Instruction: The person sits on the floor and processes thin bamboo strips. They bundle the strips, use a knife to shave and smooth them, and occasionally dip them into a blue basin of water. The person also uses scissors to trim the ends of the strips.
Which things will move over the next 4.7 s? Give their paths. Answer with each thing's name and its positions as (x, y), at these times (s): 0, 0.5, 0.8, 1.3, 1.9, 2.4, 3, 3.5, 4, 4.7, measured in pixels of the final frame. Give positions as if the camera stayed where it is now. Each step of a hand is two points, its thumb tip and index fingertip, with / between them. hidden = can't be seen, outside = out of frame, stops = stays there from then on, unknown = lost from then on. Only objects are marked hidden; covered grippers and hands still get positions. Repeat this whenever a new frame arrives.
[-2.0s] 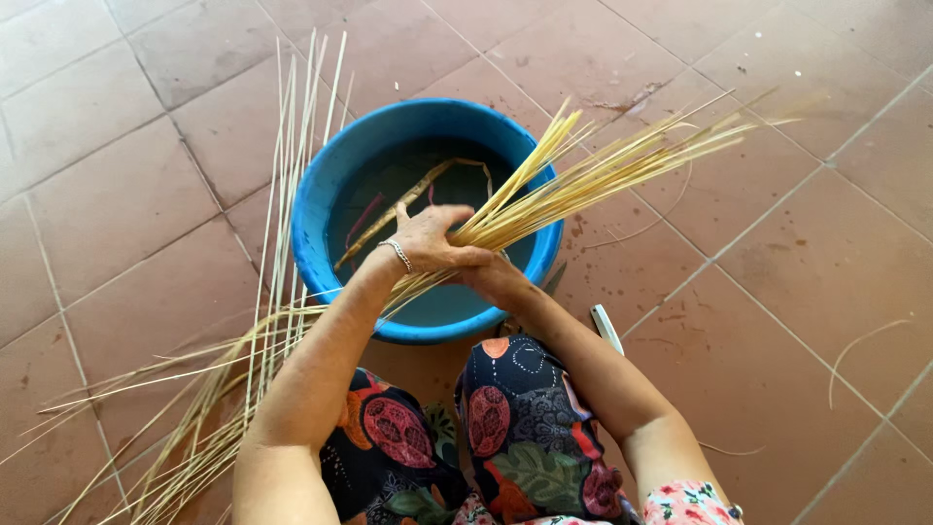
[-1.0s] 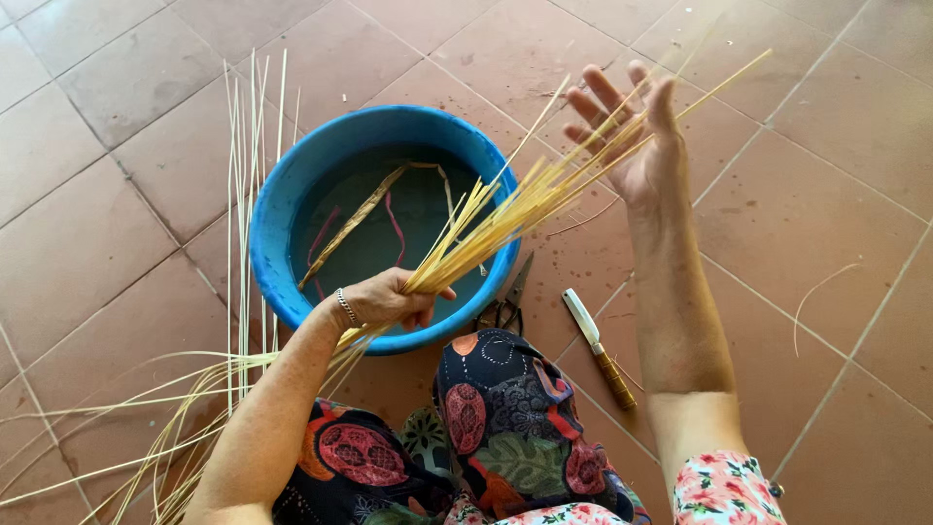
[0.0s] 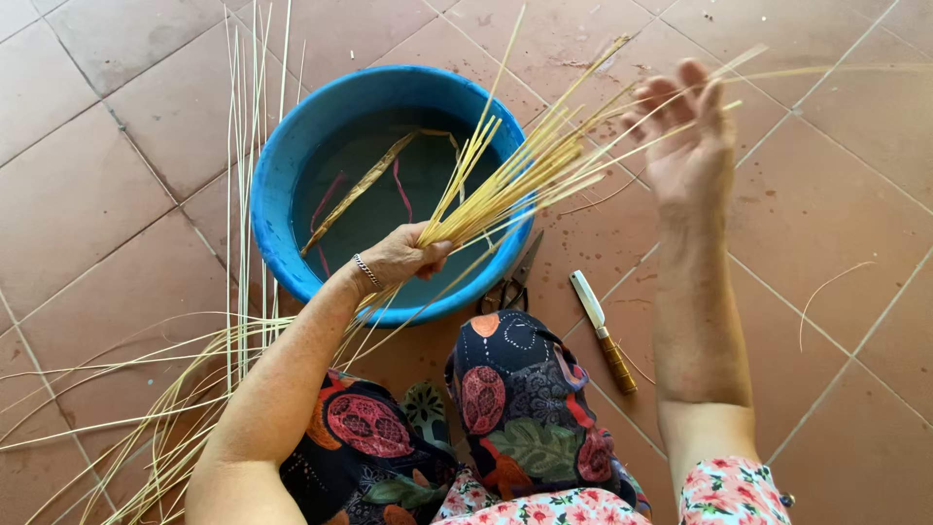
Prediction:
left hand: (450, 244)/(446, 255) (451, 240)/(445, 254) (455, 243)/(448, 254) (452, 235)/(444, 241) (453, 224)/(455, 231) (455, 245)/(453, 249) (456, 267)/(460, 273) (457, 272)/(465, 270) (457, 273)/(464, 276) (459, 274)/(468, 266)
right hand: (706, 86)/(680, 74) (736, 81)/(731, 89) (725, 90)/(728, 70) (567, 179)/(558, 174) (478, 219)/(479, 212) (674, 119)/(633, 113) (659, 106)/(651, 96) (630, 128)/(639, 123) (686, 88)/(686, 88) (654, 110)/(663, 112)

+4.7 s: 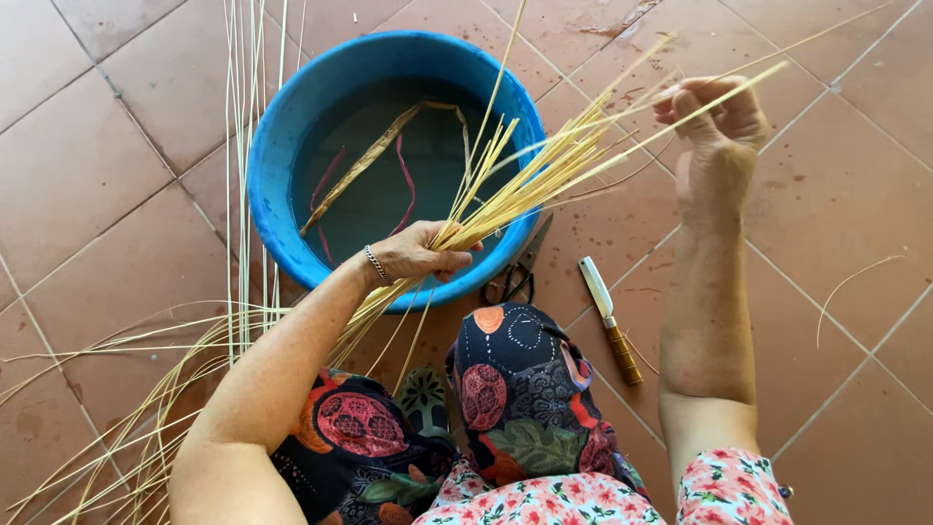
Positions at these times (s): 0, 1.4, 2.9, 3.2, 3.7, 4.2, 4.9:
bundle of thin yellow bamboo strips: (420, 260) (437, 223) (441, 231) (445, 233) (452, 238) (445, 225) (421, 215)
left hand: (468, 260)/(477, 252) (473, 190)/(459, 204) (455, 155)/(492, 196) (464, 171)/(493, 212) (478, 184)/(495, 224) (492, 199)/(489, 204) (396, 234)/(401, 219)
right hand: (685, 86)/(694, 88) (499, 175)/(500, 185) (502, 186)/(518, 160) (521, 179)/(535, 179) (578, 150)/(593, 156) (599, 164)/(617, 138) (712, 26)/(664, 46)

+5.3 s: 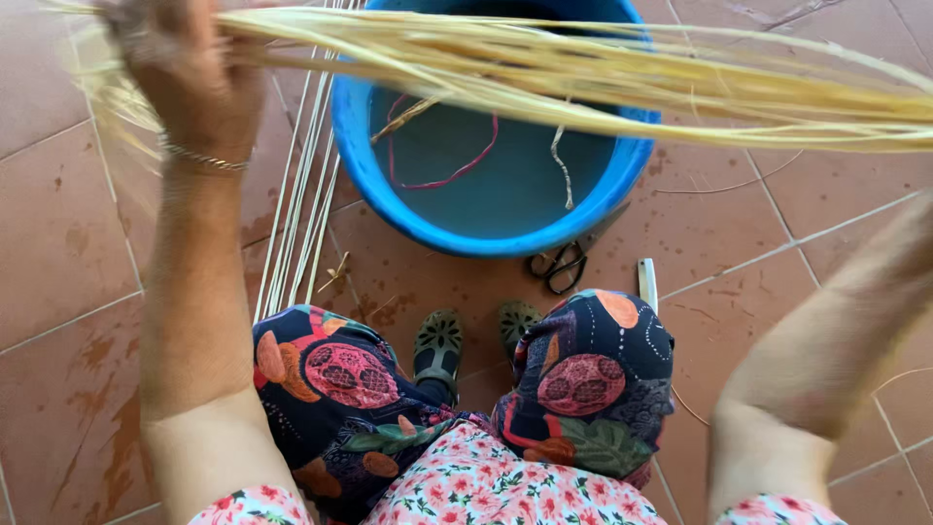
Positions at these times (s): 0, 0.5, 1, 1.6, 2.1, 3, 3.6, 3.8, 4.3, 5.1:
bundle of thin yellow bamboo strips: (496, 70) (546, 174) (534, 220) (515, 219) (508, 225) (506, 226) (503, 226) (508, 225) (503, 235) (506, 237)
left hand: (254, 29)/(228, 8) (458, 221)/(484, 131) (606, 235)/(614, 228) (574, 251)/(583, 236) (565, 259)/(586, 245) (574, 259)/(588, 246) (579, 256)/(581, 240) (583, 259)/(588, 242) (575, 266)/(579, 259) (580, 276)/(579, 259)
right hand: outside (846, 192)/(807, 182) (713, 234)/(686, 204) (842, 261)/(814, 234) (899, 248)/(845, 201) (868, 320)/(836, 251) (778, 314)/(773, 305) (743, 301)/(743, 300) (831, 265)/(840, 246) (797, 287)/(814, 298)

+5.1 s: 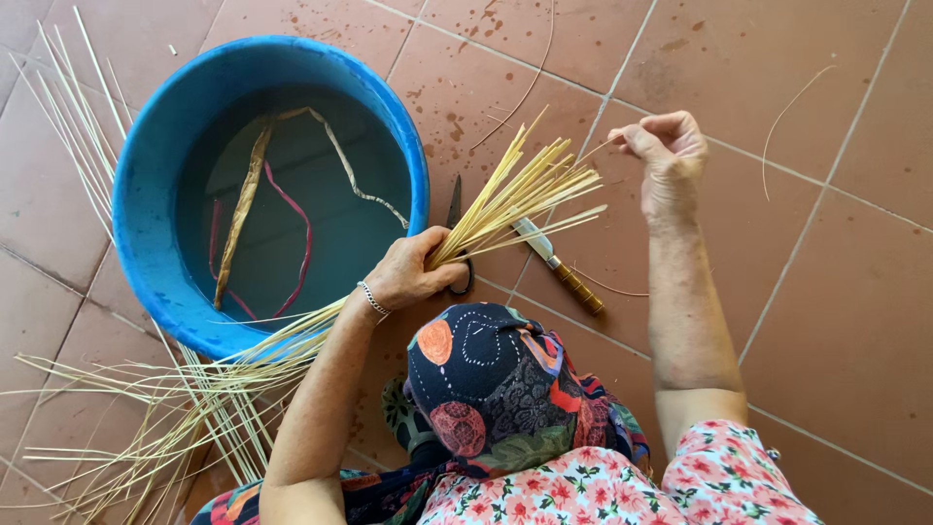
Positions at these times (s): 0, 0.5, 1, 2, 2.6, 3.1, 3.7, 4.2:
bundle of thin yellow bamboo strips: (376, 295) (378, 292) (380, 277) (375, 267) (375, 260) (366, 292) (365, 300) (373, 303)
left hand: (460, 271)/(453, 254) (471, 259)/(460, 243) (458, 216)/(454, 204) (458, 178)/(455, 184) (465, 194)/(462, 199) (452, 233)/(457, 238) (458, 253)/(465, 242) (467, 251)/(477, 238)
right hand: (632, 127)/(651, 126) (626, 141)/(643, 142) (653, 144)/(667, 118) (479, 216)/(468, 221) (449, 250)/(446, 248) (585, 85)/(530, 63) (612, 69)/(556, 42) (586, 85)/(527, 71)

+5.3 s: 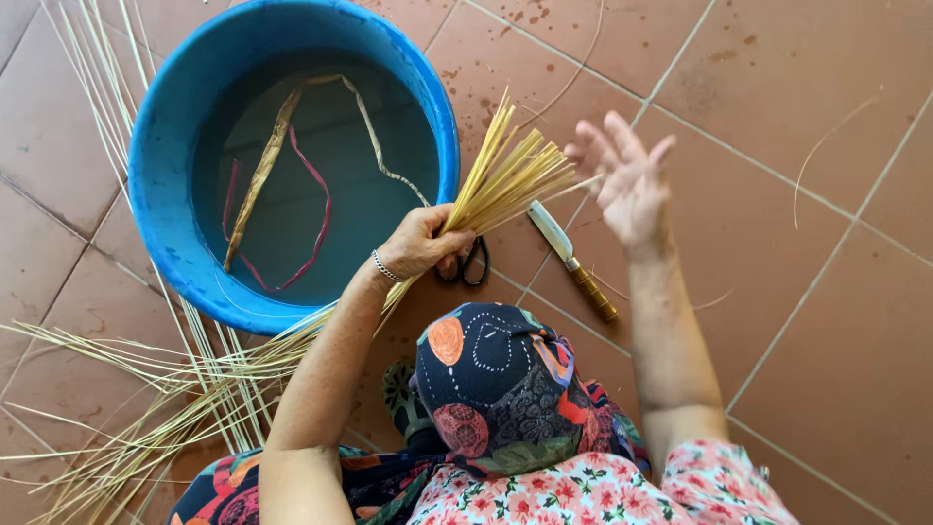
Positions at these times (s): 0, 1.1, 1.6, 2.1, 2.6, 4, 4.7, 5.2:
bundle of thin yellow bamboo strips: (382, 284) (386, 287) (398, 289) (394, 212) (245, 170) (396, 178) (385, 192) (403, 262)
single thin curved bamboo strip: (583, 64) (583, 64) (583, 64) (583, 64) hidden hidden (663, 72) (513, 229)
left hand: (472, 237)/(473, 236) (478, 230)/(480, 229) (490, 222)/(482, 271) (385, 224)/(386, 202) (115, 167)/(67, 161) (438, 143)/(441, 131) (408, 162)/(417, 155) (470, 199)/(480, 193)
right hand: (673, 141)/(611, 111) (502, 219)/(499, 224) (516, 206)/(498, 196) (682, 99)/(666, 110) (686, 89)/(665, 104) (593, 147)/(590, 140) (563, 124)/(556, 120) (485, 199)/(492, 178)

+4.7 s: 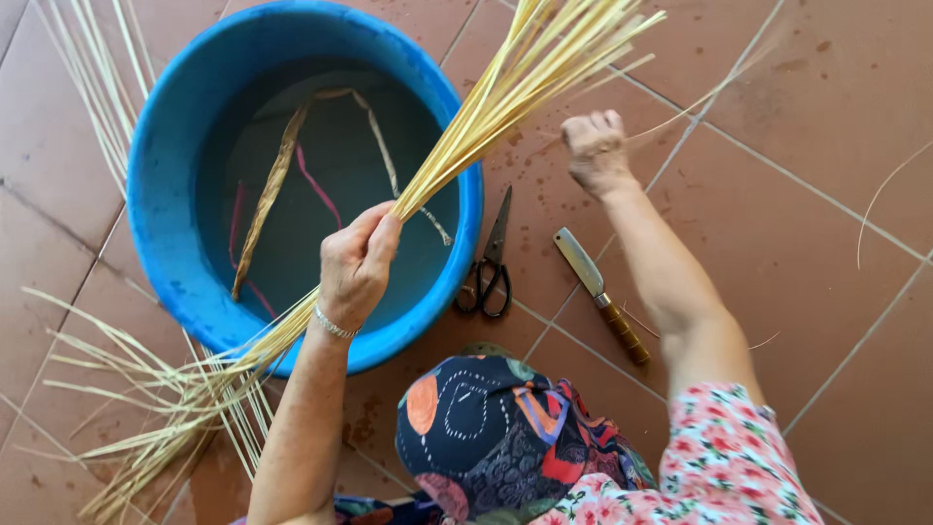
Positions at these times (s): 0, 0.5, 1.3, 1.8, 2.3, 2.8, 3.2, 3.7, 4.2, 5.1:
bundle of thin yellow bamboo strips: (364, 251) (389, 318) (363, 331) (362, 333) (348, 347) (340, 349) (358, 352) (371, 364) (374, 343) (382, 349)
single thin curved bamboo strip: (682, 114) (522, 259) (471, 275) (474, 257) (386, 265) (445, 273) (442, 231) (437, 242) (479, 271) (437, 206)
left hand: (389, 218)/(401, 206) (459, 254)/(471, 243) (447, 255)/(445, 255) (470, 281)/(465, 276) (431, 273)/(431, 263) (414, 267)/(414, 257) (445, 275)/(441, 278) (442, 287)/(442, 307) (452, 276)/(442, 271) (450, 275)/(451, 285)
right hand: (575, 141)/(567, 136) (475, 255)/(483, 231) (484, 314)/(477, 300) (467, 248)/(466, 244) (424, 247)/(406, 242) (460, 308)/(451, 298) (510, 246)/(467, 270) (435, 302)/(421, 299) (493, 296)/(474, 317) (475, 289)/(495, 268)

